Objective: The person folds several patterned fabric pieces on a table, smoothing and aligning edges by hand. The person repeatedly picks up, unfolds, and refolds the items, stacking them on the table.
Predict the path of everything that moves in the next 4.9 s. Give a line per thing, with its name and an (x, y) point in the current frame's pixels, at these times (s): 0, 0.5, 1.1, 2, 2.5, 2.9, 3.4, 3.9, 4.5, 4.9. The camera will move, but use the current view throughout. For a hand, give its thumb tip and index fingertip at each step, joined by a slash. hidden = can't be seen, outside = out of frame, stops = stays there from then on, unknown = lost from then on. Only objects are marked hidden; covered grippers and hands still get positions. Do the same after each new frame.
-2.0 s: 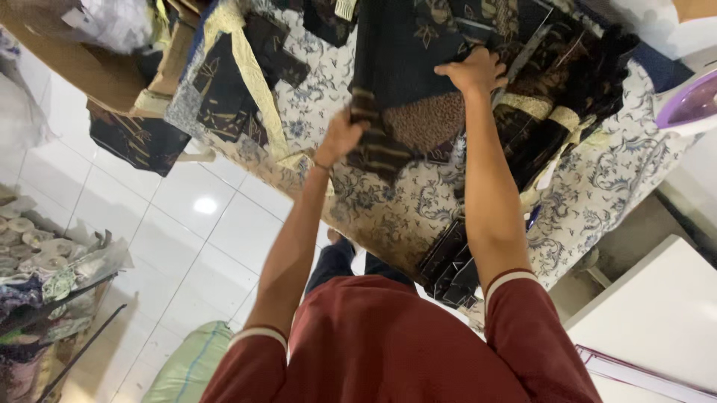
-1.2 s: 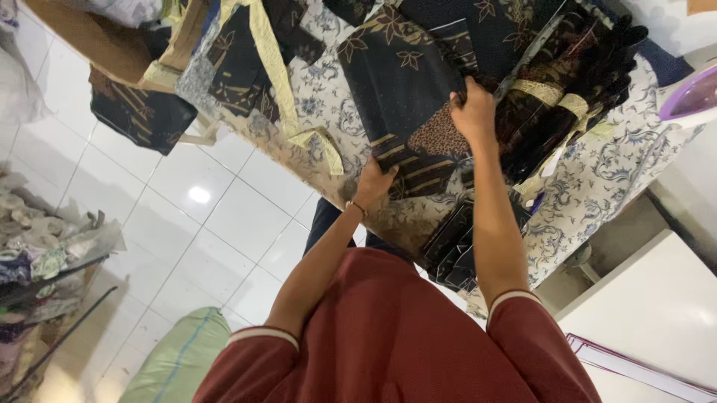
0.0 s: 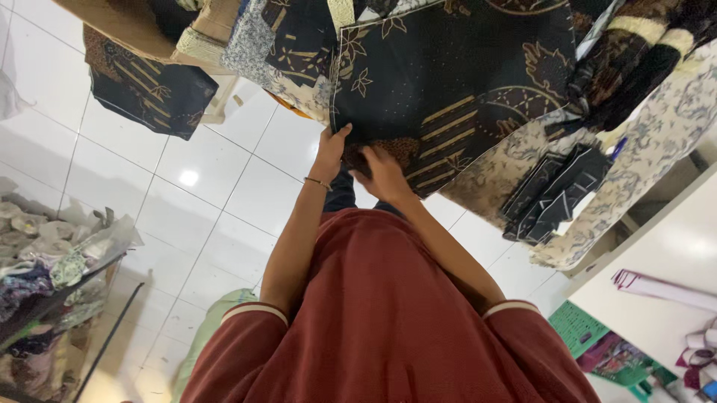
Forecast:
stack of black and gold batik fabric panels: (443, 84) (449, 105) (452, 92) (482, 62) (454, 43) (450, 58) (440, 80) (439, 92) (446, 85) (434, 74)
left hand: (350, 125)/(352, 123) (375, 152)/(368, 137) (383, 151)/(379, 133) (411, 128)/(402, 115) (391, 117)/(370, 106) (382, 120)/(362, 104) (385, 135)/(364, 114) (390, 139)/(401, 129) (403, 113)/(399, 107) (383, 101)/(382, 76)
right hand: (355, 172)/(363, 151) (492, 130)/(506, 151) (502, 120)/(535, 126) (552, 16)/(567, 18) outside (412, 143)/(413, 123) (407, 150)/(407, 130) (407, 158)/(408, 146) (436, 136)/(441, 134) (391, 149)/(391, 141)

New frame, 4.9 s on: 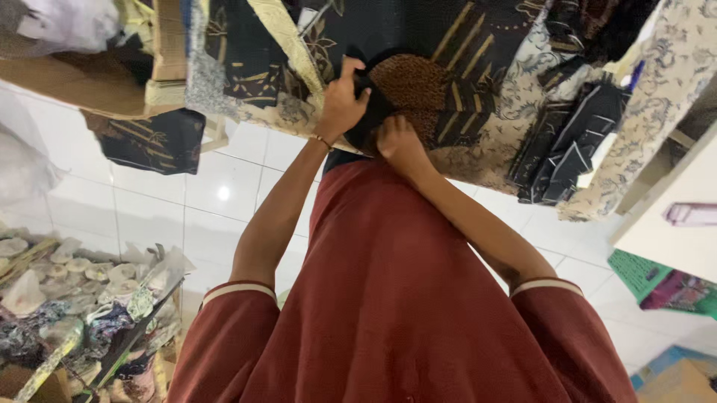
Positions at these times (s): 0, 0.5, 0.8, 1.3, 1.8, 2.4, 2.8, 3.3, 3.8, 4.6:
left hand: (368, 87)/(360, 60) (376, 124)/(373, 76) (378, 138)/(381, 74) (389, 150)/(388, 79) (371, 81)/(365, 75) (357, 84)/(357, 66) (370, 134)/(375, 95) (361, 73)/(361, 53) (358, 93)/(367, 91) (357, 77)/(356, 63)
right hand: (387, 137)/(386, 128) (405, 119)/(412, 120) (408, 123)/(413, 124) (404, 117)/(421, 120) (391, 137)/(394, 122) (395, 128)/(399, 120) (396, 99)/(400, 99) (390, 145)/(392, 125) (396, 137)/(399, 127) (394, 144)/(394, 131)

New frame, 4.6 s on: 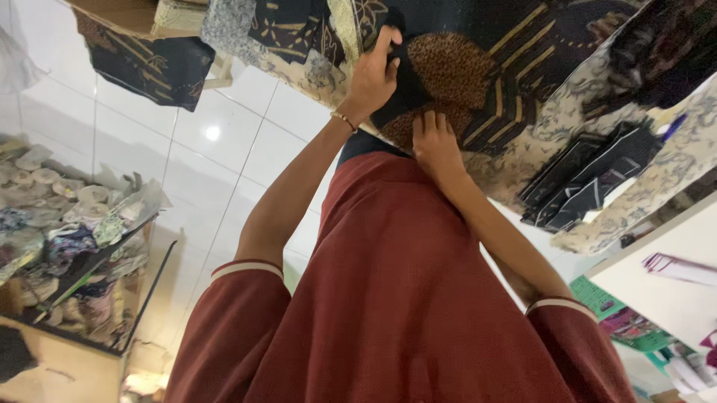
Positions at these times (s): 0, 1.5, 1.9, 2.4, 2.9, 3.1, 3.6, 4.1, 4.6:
stack of black and gold batik fabric panels: (470, 36) (455, 29) (459, 28) (459, 23) (462, 23) (464, 33) (470, 26) (454, 21) (469, 15)
left hand: (394, 57)/(397, 41) (403, 59)/(396, 40) (393, 57)/(396, 50) (406, 98)/(401, 67) (407, 62)/(403, 51) (410, 64)/(405, 45) (398, 57)/(399, 52) (412, 67)/(408, 55) (391, 59)/(400, 58)
right hand: (420, 136)/(422, 122) (428, 90)/(434, 90) (419, 128)/(422, 126) (437, 97)/(445, 93) (415, 136)/(419, 115) (422, 134)/(422, 127) (436, 114)/(441, 109) (466, 45)/(469, 46) (427, 125)/(428, 118)

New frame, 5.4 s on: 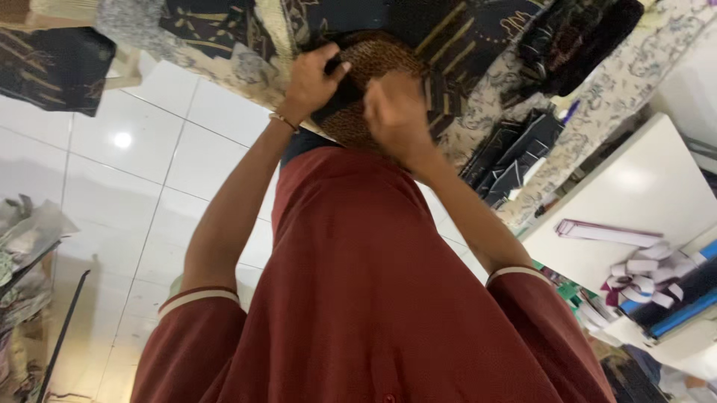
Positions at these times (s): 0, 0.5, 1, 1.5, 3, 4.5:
stack of black and gold batik fabric panels: (409, 36) (407, 35) (406, 27) (397, 26) (403, 23) (402, 20)
left hand: (350, 66)/(340, 53) (338, 62)/(338, 50) (358, 85)/(357, 69) (343, 57)/(336, 42) (339, 62)/(343, 52) (361, 73)/(354, 59)
right hand: (373, 102)/(373, 92) (376, 127)/(378, 123) (394, 99)/(403, 95) (371, 122)/(374, 110) (380, 135)/(376, 120) (399, 83)/(403, 84)

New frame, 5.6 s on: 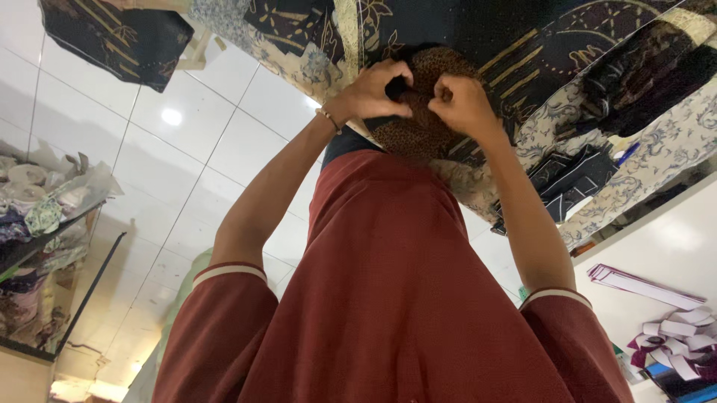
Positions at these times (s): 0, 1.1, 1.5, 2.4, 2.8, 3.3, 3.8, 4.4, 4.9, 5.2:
left hand: (401, 109)/(405, 85) (395, 74)/(399, 70) (395, 88)/(403, 70) (412, 97)/(409, 82) (393, 101)/(403, 83) (401, 67)/(392, 58) (409, 92)/(396, 58) (401, 68)/(391, 57) (406, 74)/(394, 52) (414, 121)/(406, 82)
right hand: (434, 102)/(440, 97) (429, 124)/(436, 118) (432, 79)/(438, 75) (420, 132)/(426, 124) (434, 91)/(441, 90) (414, 136)/(415, 128) (420, 123)/(427, 118) (416, 127)/(418, 116) (416, 137)/(418, 128) (432, 117)/(438, 114)

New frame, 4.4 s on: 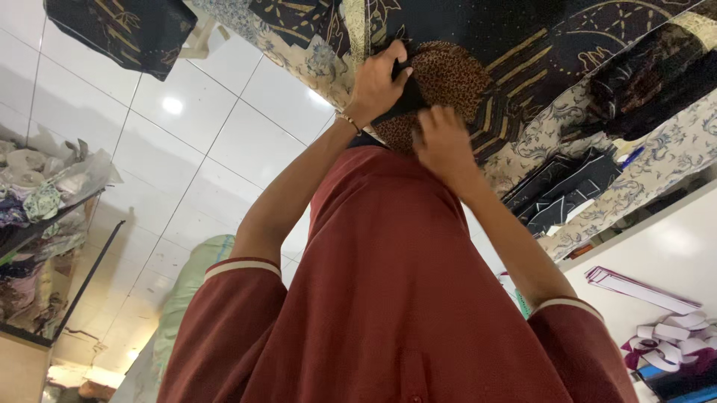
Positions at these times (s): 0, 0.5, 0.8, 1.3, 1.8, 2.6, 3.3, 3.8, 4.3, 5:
stack of black and gold batik fabric panels: (476, 36) (475, 35) (480, 32) (473, 39) (484, 60) (476, 85) (488, 88) (464, 79) (473, 85) (473, 81)
small black triangular fabric pieces: (555, 208) (555, 208) (555, 208) (555, 208) (555, 208) (563, 204) (522, 192) (501, 173) stops
stack of long black white-edged fabric strips: (583, 184) (583, 184) (583, 184) (583, 184) (583, 184) (583, 184) (583, 184) (583, 184) (572, 195) (601, 197)
left hand: (409, 69)/(399, 57) (413, 74)/(403, 52) (420, 122)/(413, 82) (424, 75)/(421, 47) (421, 120)/(429, 98) (430, 122)/(433, 93) (438, 117)/(433, 105) (429, 116)/(419, 93) (433, 114)/(423, 87) (421, 126)/(435, 105)
right hand: (421, 128)/(424, 117) (421, 138)/(424, 129) (438, 119)/(444, 115) (483, 72)/(489, 71) (570, 213)/(587, 208) (557, 215)/(580, 197) (537, 203)/(563, 190) (604, 210)/(628, 198) (590, 214)/(610, 206) (640, 219)/(653, 214)

